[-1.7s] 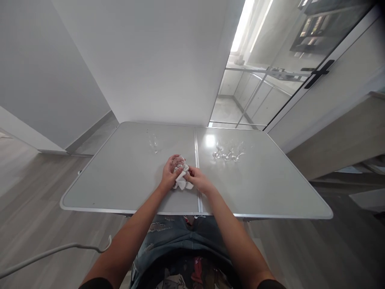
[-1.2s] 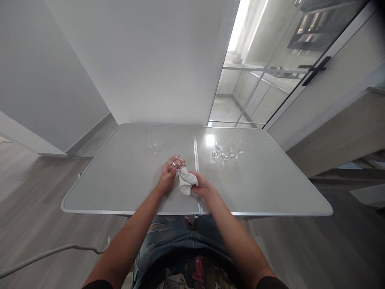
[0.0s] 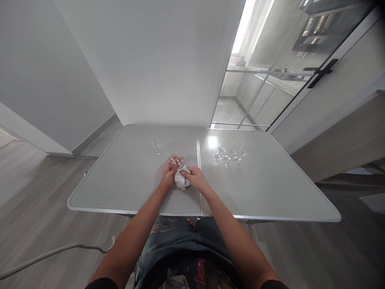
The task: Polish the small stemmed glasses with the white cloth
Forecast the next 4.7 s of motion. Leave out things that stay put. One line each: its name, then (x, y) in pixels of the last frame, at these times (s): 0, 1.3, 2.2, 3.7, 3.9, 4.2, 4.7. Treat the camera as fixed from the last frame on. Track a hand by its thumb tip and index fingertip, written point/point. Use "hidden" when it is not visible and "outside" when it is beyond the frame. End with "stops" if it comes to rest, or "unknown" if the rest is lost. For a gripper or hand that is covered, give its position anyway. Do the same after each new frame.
white cloth: (182, 178) (183, 172) (188, 170) (189, 178) (194, 169) (188, 180) (190, 180)
small clear stemmed glass: (177, 163) (178, 163) (174, 171) (174, 171) (175, 172) (173, 168) (172, 167)
left hand: (177, 165)/(177, 157) (178, 165)/(176, 156) (187, 170)/(186, 165) (186, 168)/(186, 167) (188, 170)/(188, 169) (185, 166)/(184, 166) (184, 166)/(184, 165)
right hand: (181, 172)/(184, 178) (186, 171)/(184, 171) (188, 169)/(187, 175) (194, 168)/(193, 170) (198, 167)/(195, 167) (193, 170)/(191, 173) (194, 170)/(192, 171)

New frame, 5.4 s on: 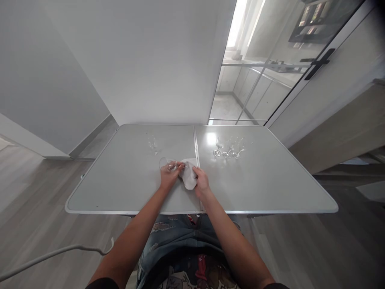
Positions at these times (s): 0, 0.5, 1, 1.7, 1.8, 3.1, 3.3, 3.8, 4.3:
white cloth: (189, 175) (190, 177) (199, 189) (187, 182) (189, 183) (222, 174) (224, 176) (238, 193) (212, 191)
small clear stemmed glass: (171, 166) (170, 164) (173, 166) (177, 166) (184, 167) (223, 154) (225, 154) (221, 157) (221, 157)
left hand: (183, 165)/(183, 164) (183, 165)/(183, 166) (184, 166)/(185, 168) (186, 167)/(186, 166) (188, 169)/(189, 164) (183, 165)/(185, 163) (175, 164)/(177, 163) (157, 155)/(149, 155) (157, 148)/(150, 147)
right hand: (193, 167)/(190, 167) (192, 169)/(191, 170) (200, 170)/(195, 173) (185, 168)/(184, 167) (188, 167)/(187, 167) (223, 159)/(223, 161) (224, 160)/(228, 160) (241, 182)/(237, 179) (221, 180)/(214, 180)

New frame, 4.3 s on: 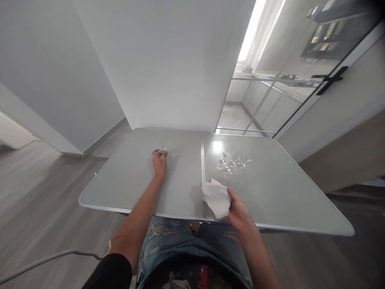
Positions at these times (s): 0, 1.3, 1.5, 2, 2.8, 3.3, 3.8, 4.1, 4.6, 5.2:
white cloth: (217, 198) (201, 179) (205, 179) (206, 183) (206, 179) (203, 178) (205, 183) (200, 178) (203, 179) (204, 177)
small clear stemmed glass: (161, 153) (197, 179) (197, 180) (199, 181) (198, 180) (199, 178) (201, 182) (197, 179) stops
left hand: (166, 153)/(160, 150) (199, 188)/(196, 175) (199, 189)/(198, 177) (200, 190)/(198, 177) (200, 189)/(198, 177) (199, 186)/(197, 175) (200, 190)/(198, 178) (198, 185)/(195, 174) stops
right hand: (226, 188)/(220, 188) (209, 187)/(205, 165) (214, 188)/(198, 176) (211, 184)/(207, 166) (214, 186)/(198, 176) (211, 185)/(203, 163) (215, 187)/(206, 165) (210, 185)/(196, 168) (211, 184)/(205, 160) (211, 182)/(205, 159)

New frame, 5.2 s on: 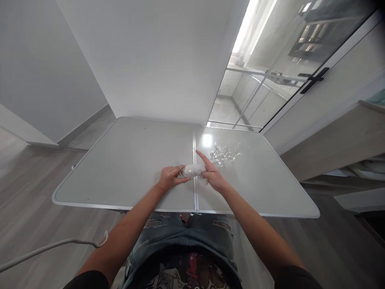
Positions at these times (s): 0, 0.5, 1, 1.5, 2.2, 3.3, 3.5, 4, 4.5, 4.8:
white cloth: (196, 170) (194, 173) (191, 171) (202, 171) (209, 166) (187, 166) (188, 170) (188, 163) stops
small clear stemmed glass: (189, 171) (190, 173) (187, 171) (189, 172) (187, 167) (181, 162) (182, 163) (181, 160) stops
left hand: (189, 178)/(186, 167) (190, 182)/(187, 170) (189, 180)/(186, 167) (189, 181)/(187, 168) (187, 174)/(185, 162) (184, 167)/(181, 155) (183, 168)/(184, 158) (182, 166)/(182, 158) (181, 163)/(182, 164) (181, 163)/(182, 164)
right hand: (203, 175)/(197, 152) (204, 178)/(191, 160) (199, 177)/(187, 157) (209, 178)/(200, 161) (212, 167)/(208, 157) (183, 166)/(182, 158) (189, 162)/(185, 158) (196, 157)/(187, 154) (190, 155)/(187, 154) (194, 153)/(186, 155)

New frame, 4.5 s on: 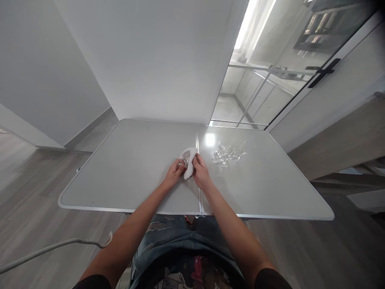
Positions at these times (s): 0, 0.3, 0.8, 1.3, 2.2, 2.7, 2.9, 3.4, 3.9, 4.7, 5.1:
white cloth: (190, 162) (191, 162) (195, 161) (179, 155) (194, 153) (180, 158) (185, 164) (192, 154) (178, 163) (187, 171) (184, 171)
small clear stemmed glass: (185, 161) (187, 161) (189, 162) (182, 163) (189, 161) (189, 161) (189, 161) (188, 161) (177, 163) (178, 160) (177, 159)
left hand: (184, 164)/(185, 165) (184, 165)/(185, 165) (187, 168)/(184, 177) (186, 168)/(183, 172) (185, 165)/(182, 175) (183, 173)/(182, 174) (185, 173)/(183, 177) (185, 165)/(183, 176) (185, 165)/(185, 166) (180, 163)/(179, 154) (177, 162)/(175, 152)
right hand: (193, 156)/(191, 154) (197, 154)/(189, 156) (199, 150)/(188, 154) (179, 165)/(175, 153) (200, 149)/(194, 147) (181, 162)/(176, 158) (183, 160)/(187, 164) (198, 147)/(196, 153) (179, 165)/(182, 163) (187, 164)/(184, 167) (183, 167)/(185, 169)

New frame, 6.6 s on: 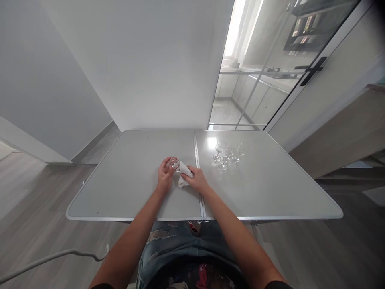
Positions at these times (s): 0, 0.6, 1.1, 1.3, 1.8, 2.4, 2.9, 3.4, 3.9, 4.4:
left hand: (173, 167)/(172, 158) (176, 168)/(173, 159) (175, 170)/(173, 159) (173, 171)/(173, 159) (174, 171)/(173, 159) (173, 169)/(173, 158) (174, 169)/(174, 159) (175, 171)/(175, 160) (175, 171)/(174, 159) (182, 173)/(180, 165)
right hand: (183, 174)/(184, 174) (184, 175)/(187, 176) (184, 175)/(187, 176) (183, 176)/(186, 178) (183, 177)/(186, 177) (182, 175)/(185, 176) (183, 174)/(186, 174) (187, 170)/(185, 173) stops

